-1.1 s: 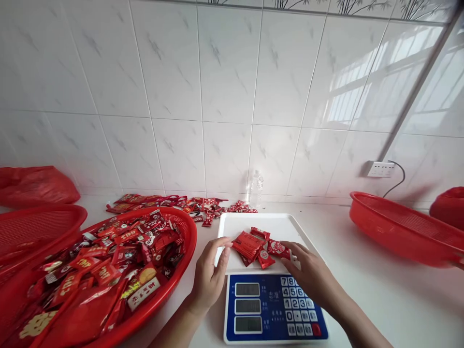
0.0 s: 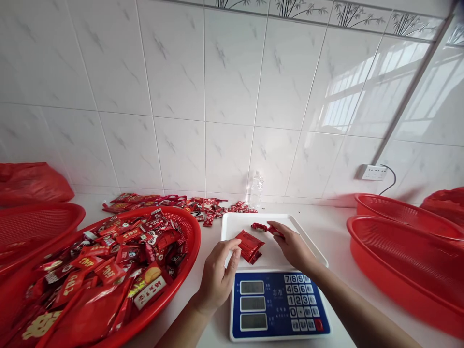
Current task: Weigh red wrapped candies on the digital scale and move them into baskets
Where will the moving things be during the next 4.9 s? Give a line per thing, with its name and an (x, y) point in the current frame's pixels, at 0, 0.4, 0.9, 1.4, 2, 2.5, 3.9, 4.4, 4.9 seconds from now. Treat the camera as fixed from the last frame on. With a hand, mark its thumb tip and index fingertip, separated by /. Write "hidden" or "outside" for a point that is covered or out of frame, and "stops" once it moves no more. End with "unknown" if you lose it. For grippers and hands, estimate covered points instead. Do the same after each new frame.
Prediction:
small red wrapped candies: (274, 231) (355, 224) hidden hidden hidden hidden hidden hidden hidden
bunch of red candy packets: (249, 246) (249, 246) (249, 246) (245, 236) (273, 226) (351, 219) hidden hidden hidden
left hand: (236, 254)/(242, 245) (237, 255)/(242, 245) (234, 252)/(239, 243) (234, 251)/(238, 242) (234, 252)/(237, 245) (235, 255)/(240, 249) (181, 278)/(188, 267) (196, 267)/(190, 269) (183, 236)/(185, 232)
right hand: (278, 236)/(268, 224) (357, 230)/(350, 218) (279, 241)/(277, 220) (245, 247)/(241, 227) (271, 219)/(268, 214) (347, 219)/(348, 210) unknown

